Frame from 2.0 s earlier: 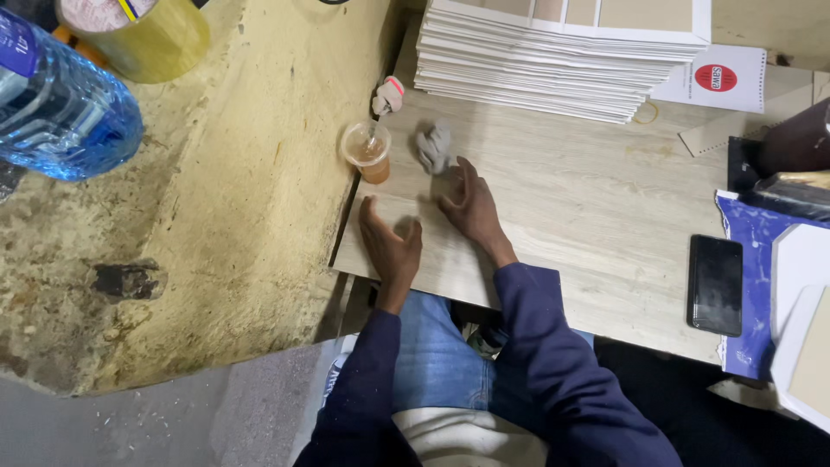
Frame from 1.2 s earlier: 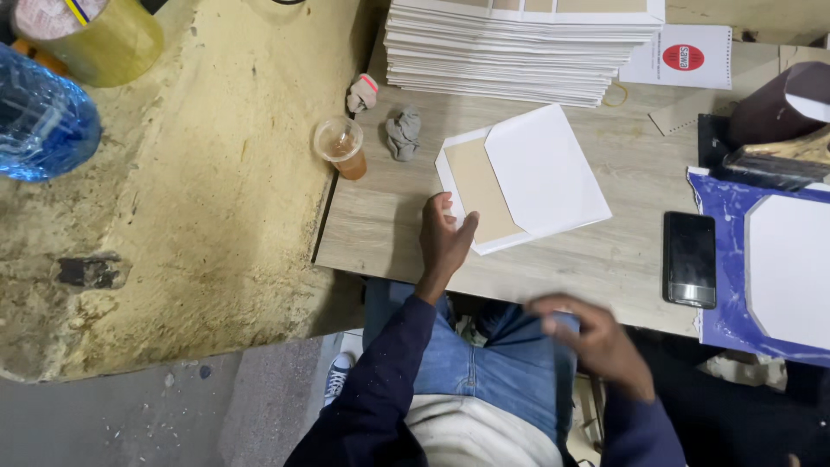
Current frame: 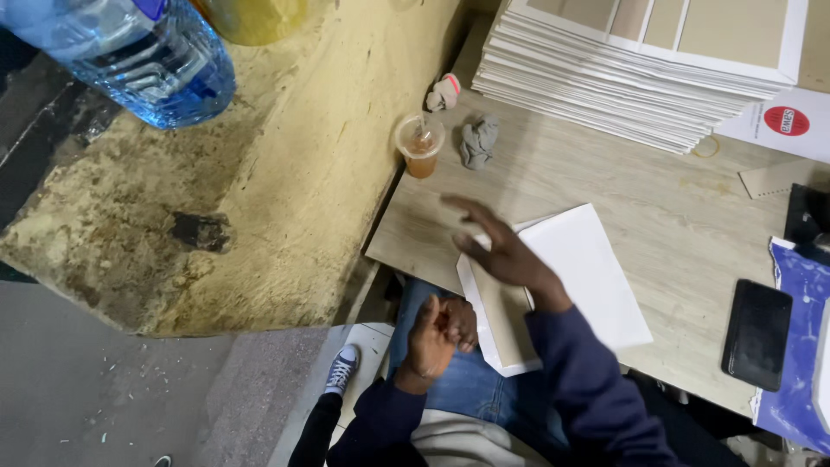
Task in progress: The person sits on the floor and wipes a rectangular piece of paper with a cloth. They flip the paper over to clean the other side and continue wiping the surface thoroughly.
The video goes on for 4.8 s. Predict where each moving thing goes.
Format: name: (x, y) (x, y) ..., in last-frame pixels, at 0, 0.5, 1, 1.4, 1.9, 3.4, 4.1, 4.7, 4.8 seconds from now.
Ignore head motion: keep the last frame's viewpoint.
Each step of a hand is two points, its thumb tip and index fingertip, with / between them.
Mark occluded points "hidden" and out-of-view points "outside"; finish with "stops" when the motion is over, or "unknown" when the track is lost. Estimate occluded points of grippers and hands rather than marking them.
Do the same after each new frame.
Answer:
white paper cover with brown cardboard panels: (558, 285) (558, 285) (558, 285) (558, 285) (544, 305) (546, 271) (549, 268) stops
grey cloth: (479, 141) (449, 255) (479, 293) (552, 122) (503, 115) stops
left hand: (430, 294)/(452, 336) (383, 276)/(421, 312) (509, 350)/(497, 290) (469, 318)/(452, 337) (501, 313)/(486, 312) (557, 243)/(570, 191) (486, 182)/(487, 182) (544, 216)/(547, 204) (547, 217)/(553, 206)
right hand: (453, 239)/(443, 199) (460, 268)/(457, 260) (486, 286)/(476, 293) (544, 137)/(581, 88) (578, 281)/(604, 269) (644, 251)/(646, 244) (660, 247)/(653, 247) (556, 234)/(571, 211) (558, 235)/(570, 216)

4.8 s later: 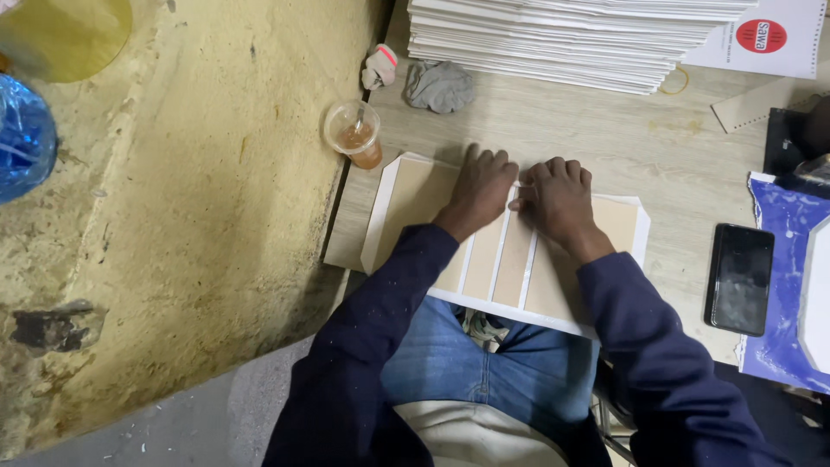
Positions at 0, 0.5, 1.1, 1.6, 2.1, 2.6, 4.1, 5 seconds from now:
grey cloth: (440, 87) (440, 87) (440, 87) (440, 87) (440, 87) (440, 87) (470, 172) (588, 167)
left hand: (506, 191)/(510, 178) (504, 205)/(507, 194) (493, 204)/(475, 188) (492, 203)/(500, 179) (489, 205)/(495, 192) (467, 206)/(457, 179) (445, 196)/(445, 179) (445, 203)/(439, 202)
right hand: (519, 208)/(530, 185) (523, 199)/(521, 179) (521, 211)/(541, 184) (513, 208)/(532, 195) (526, 209)/(554, 196) (561, 209)/(587, 200) (490, 195)/(488, 192) (601, 199)/(618, 188)

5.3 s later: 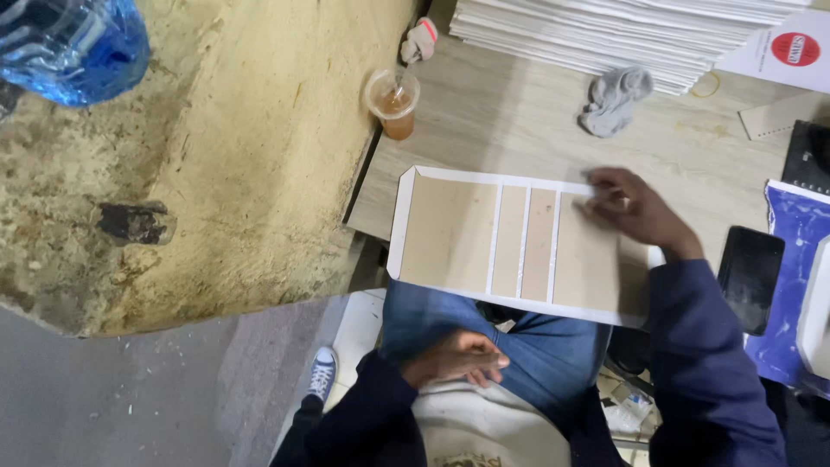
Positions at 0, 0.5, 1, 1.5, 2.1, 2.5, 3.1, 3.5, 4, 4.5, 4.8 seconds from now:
white paper cover with brown cardboard panels: (525, 244) (494, 286) (503, 275) (539, 219) (527, 233) (528, 230) (531, 225) stops
grey cloth: (613, 101) (613, 101) (613, 101) (613, 101) (613, 101) (613, 101) (613, 101) (613, 101) (520, 157) (569, 185) (527, 160)
left hand: (507, 359)/(501, 366) (436, 275)/(419, 274) (472, 310)/(444, 247) (470, 162)/(469, 150) (532, 187)/(546, 176) (526, 196)/(542, 181) (504, 180)/(507, 167) (494, 183)/(468, 149) (480, 174)/(482, 151) (479, 176)/(478, 157) (478, 176)/(477, 160)
right hand: (591, 212)/(588, 180) (436, 266)/(399, 177) (603, 218)/(594, 198) (656, 187)/(659, 183) (540, 193)/(556, 174) (539, 192)/(573, 176) (550, 205)/(605, 191) (586, 208)/(638, 193) (524, 153)/(530, 150) (584, 195)/(582, 193) (533, 170)/(521, 166)

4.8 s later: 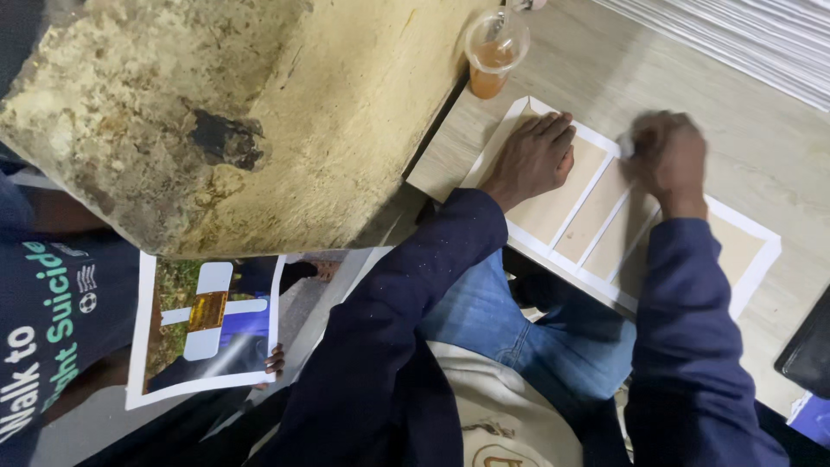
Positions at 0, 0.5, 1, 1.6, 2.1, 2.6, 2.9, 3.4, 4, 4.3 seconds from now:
white paper cover with brown cardboard panels: (612, 218) (607, 221) (611, 222) (611, 222) (611, 222) (567, 305) (599, 283) (596, 248) (577, 252) (576, 252)
grey cloth: (630, 145) (586, 152) (599, 182) (617, 226) (600, 24) stops
left hand: (568, 152)/(572, 133) (568, 168)/(561, 161) (595, 238)/(621, 225) (592, 290)/(598, 259) (500, 277)/(505, 272) (497, 223)/(485, 183) (548, 175)/(542, 185) (596, 103)/(595, 109) (588, 109)/(590, 104) (576, 116)/(577, 102)
right hand: (627, 158)/(616, 151) (587, 129)/(585, 128) (590, 201)/(571, 227) (628, 198)/(621, 219) (612, 131)/(651, 102) (591, 251)/(626, 259) (707, 151)/(707, 183) (755, 148)/(761, 137) (747, 171)/(736, 189) (736, 167)/(720, 176)

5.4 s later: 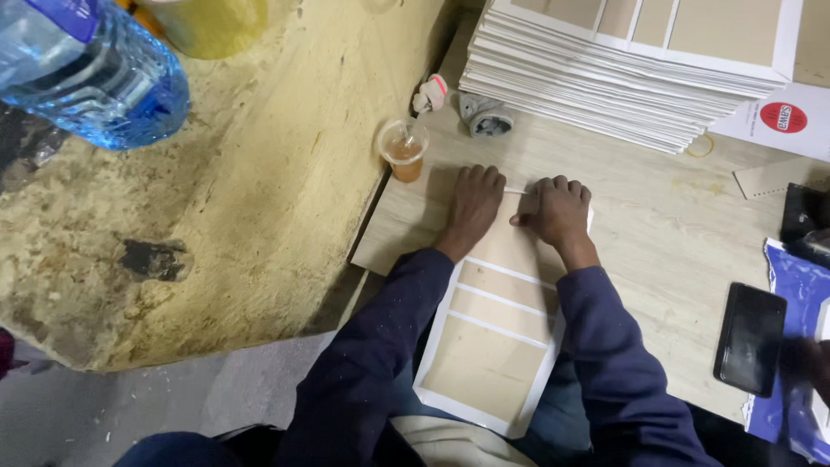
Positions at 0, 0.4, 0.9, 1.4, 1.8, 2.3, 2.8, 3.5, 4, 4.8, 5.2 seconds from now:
white paper cover with brown cardboard panels: (503, 296) (507, 289) (498, 295) (506, 294) (496, 296) (517, 298) (545, 267) (517, 287) (507, 291) (511, 296) (513, 296)
grey cloth: (485, 115) (485, 115) (476, 104) (551, 174) (500, 113) stops
left hand: (497, 193)/(498, 190) (496, 203)/(499, 185) (508, 207)/(519, 199) (512, 213)/(513, 216) (441, 252)/(453, 255) (357, 286)/(381, 292) (448, 188)/(487, 168) (480, 180)/(485, 173) (463, 185)/(462, 180) (462, 195)/(469, 186) (475, 188)/(474, 195)
right hand: (521, 219)/(541, 193) (529, 215)/(566, 195) (500, 141)/(486, 123) (546, 212)/(543, 207) (502, 195)/(482, 172) (454, 332)/(445, 332) (680, 204)/(685, 216) (627, 204)/(629, 198) (608, 214)/(601, 212) (609, 219)/(607, 218) (608, 209)/(596, 209)

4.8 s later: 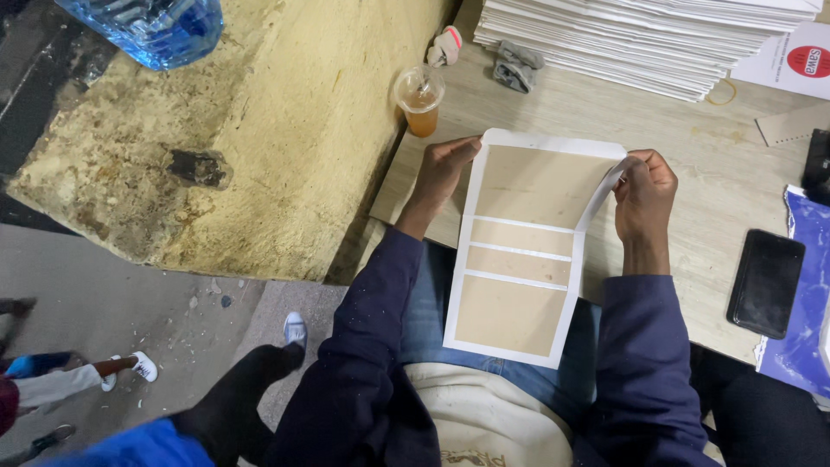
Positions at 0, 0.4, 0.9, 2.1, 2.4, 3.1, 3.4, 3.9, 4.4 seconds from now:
white paper cover with brown cardboard panels: (525, 246) (527, 247) (527, 254) (526, 250) (524, 250) (525, 251) (535, 234) (596, 170) (583, 197)
grey cloth: (516, 66) (516, 66) (516, 66) (549, 117) (523, 107) (636, 214) (622, 217) (618, 241) (629, 219)
left hand: (479, 143)/(486, 136) (492, 137)/(490, 146) (501, 147)/(506, 142) (505, 164)/(512, 155) (516, 179)/(515, 187) (450, 255)/(455, 252) (526, 219)/(511, 185) (588, 232)/(629, 212) (555, 191)/(540, 158)
right hand: (624, 166)/(623, 165) (623, 158)/(611, 158) (514, 170)/(537, 141) (547, 153)/(544, 147) (516, 154)/(519, 152) (613, 265)/(617, 253) (595, 257)/(596, 255) (613, 269)/(615, 269) (634, 220)/(637, 219)

